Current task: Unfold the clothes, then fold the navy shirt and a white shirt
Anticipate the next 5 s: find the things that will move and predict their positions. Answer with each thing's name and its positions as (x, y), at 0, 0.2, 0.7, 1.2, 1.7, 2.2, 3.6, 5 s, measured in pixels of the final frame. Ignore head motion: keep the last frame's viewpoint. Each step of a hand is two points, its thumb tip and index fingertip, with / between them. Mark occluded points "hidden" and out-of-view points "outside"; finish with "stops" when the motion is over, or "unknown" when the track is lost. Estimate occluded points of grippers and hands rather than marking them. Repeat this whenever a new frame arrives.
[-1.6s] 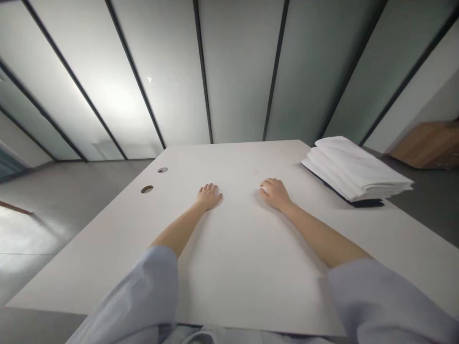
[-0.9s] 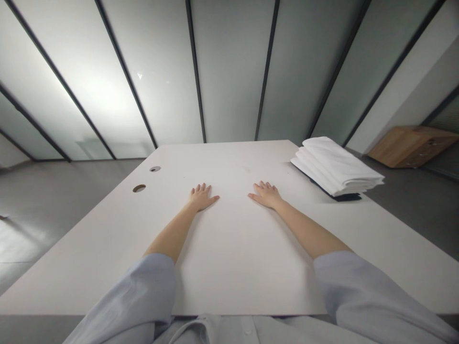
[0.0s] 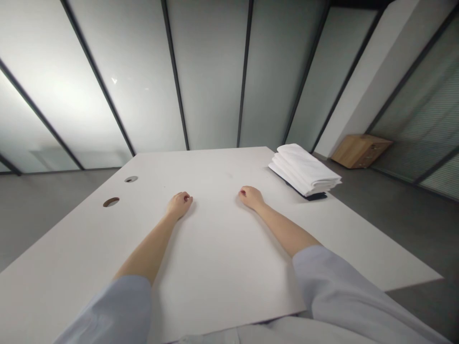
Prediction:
white shirt: (307, 163) (307, 163) (307, 163) (303, 160) (287, 159) (197, 188) (208, 195) (201, 195)
left hand: (190, 198)/(190, 200) (191, 201)/(189, 204) (192, 201)/(190, 201) (192, 201)/(190, 201) (192, 201)/(190, 201) (203, 200)/(200, 191) (192, 192)/(191, 188) (162, 189)/(154, 185)
right hand: (241, 193)/(240, 196) (240, 195)/(240, 197) (247, 185)/(245, 187) (306, 178)/(310, 171) (282, 171)/(281, 171) (220, 202)/(217, 192) (221, 205)/(220, 201) (225, 203)/(224, 197)

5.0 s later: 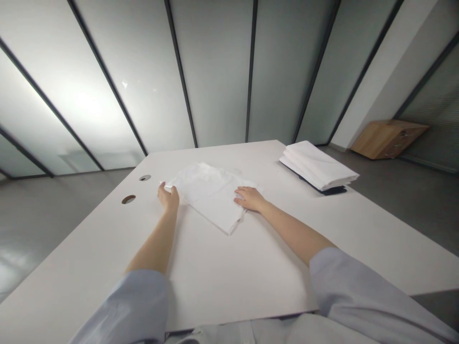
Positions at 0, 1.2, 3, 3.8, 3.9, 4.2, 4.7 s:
white shirt: (211, 192) (216, 196) (222, 195) (173, 174) (150, 180) (144, 203) (130, 203)
left hand: (173, 187)/(165, 183) (209, 202)/(218, 186) (219, 193)/(217, 185) (165, 178)/(161, 174) (149, 183)/(141, 178) (137, 171)/(111, 161) (177, 197)/(174, 189)
right hand: (234, 199)/(233, 193) (222, 219)/(216, 220) (224, 210)/(219, 200) (259, 181)/(257, 183) (255, 183)/(253, 184) stops

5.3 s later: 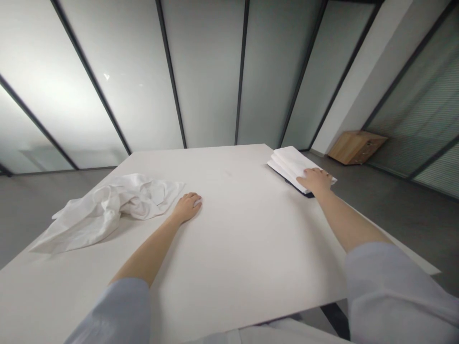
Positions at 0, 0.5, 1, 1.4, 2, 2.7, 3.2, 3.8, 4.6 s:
white shirt: (298, 164) (245, 184) (210, 184) (217, 191) (213, 189) (219, 197) (206, 202) (220, 203) (220, 208)
left hand: (199, 204)/(201, 200) (204, 201)/(202, 197) (224, 210)/(216, 191) (211, 191)/(217, 195) (196, 191)/(188, 183) (215, 195)/(214, 205) (158, 183)/(154, 178) (204, 202)/(196, 196) (207, 203)/(211, 200)
right hand: (300, 177)/(303, 174) (258, 172)/(256, 172) (222, 195)/(219, 195) (231, 188)/(228, 191) (229, 200)/(224, 189) (241, 189)/(240, 191) (228, 199)/(226, 193) (245, 190)/(249, 187) (229, 191)/(224, 191)

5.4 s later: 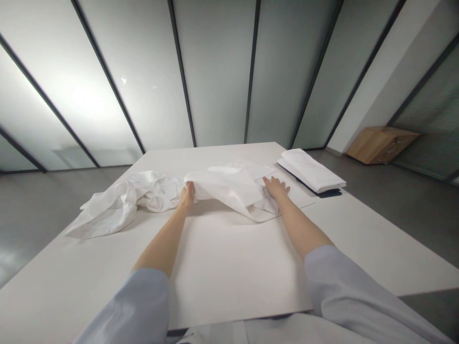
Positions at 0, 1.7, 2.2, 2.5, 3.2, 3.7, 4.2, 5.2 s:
white shirt: (237, 190) (148, 192) (129, 197) stops
white shirt: (312, 169) (312, 169) (312, 169) (312, 169) (309, 166) (252, 183) (241, 187) (226, 196)
left hand: (194, 180)/(200, 186) (151, 190)/(144, 183) (195, 179)/(194, 165) (216, 200)/(215, 193) (213, 201)/(213, 194) (215, 200)/(212, 188) (228, 211)/(224, 196) (194, 182)/(182, 177)
right hand: (264, 178)/(269, 178) (268, 179)/(267, 183) (268, 180)/(266, 184) (273, 178)/(271, 179) (328, 175)/(329, 171) (236, 198)/(230, 189) (238, 195)/(243, 197) (248, 192)/(247, 187)

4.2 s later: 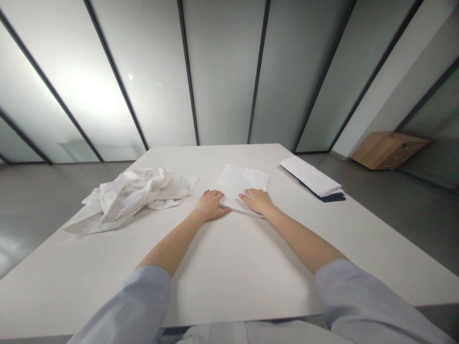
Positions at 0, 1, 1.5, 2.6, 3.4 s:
white shirt: (242, 187) (227, 197) (232, 204) (243, 195) (233, 207)
left hand: (229, 211)/(225, 196) (195, 181)/(184, 175) (213, 196)/(210, 180) (196, 188)/(198, 186) (220, 205)/(228, 186)
right hand: (239, 196)/(244, 197) (249, 193)/(248, 188) (254, 191)/(253, 192) unknown

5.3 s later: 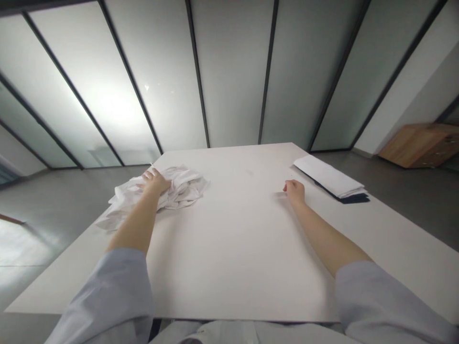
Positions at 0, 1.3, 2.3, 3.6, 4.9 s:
white shirt: (165, 188) (155, 192) stops
white shirt: (328, 177) (315, 168) (244, 187) (241, 185) (251, 200)
left hand: (172, 180)/(157, 169) (226, 199)/(225, 195) (243, 210)/(239, 203) (209, 189)/(193, 176) (232, 205)/(240, 195)
right hand: (287, 184)/(285, 189) (323, 172)/(324, 168) (267, 180)/(265, 184) (263, 190)/(267, 192) (252, 186)/(245, 189)

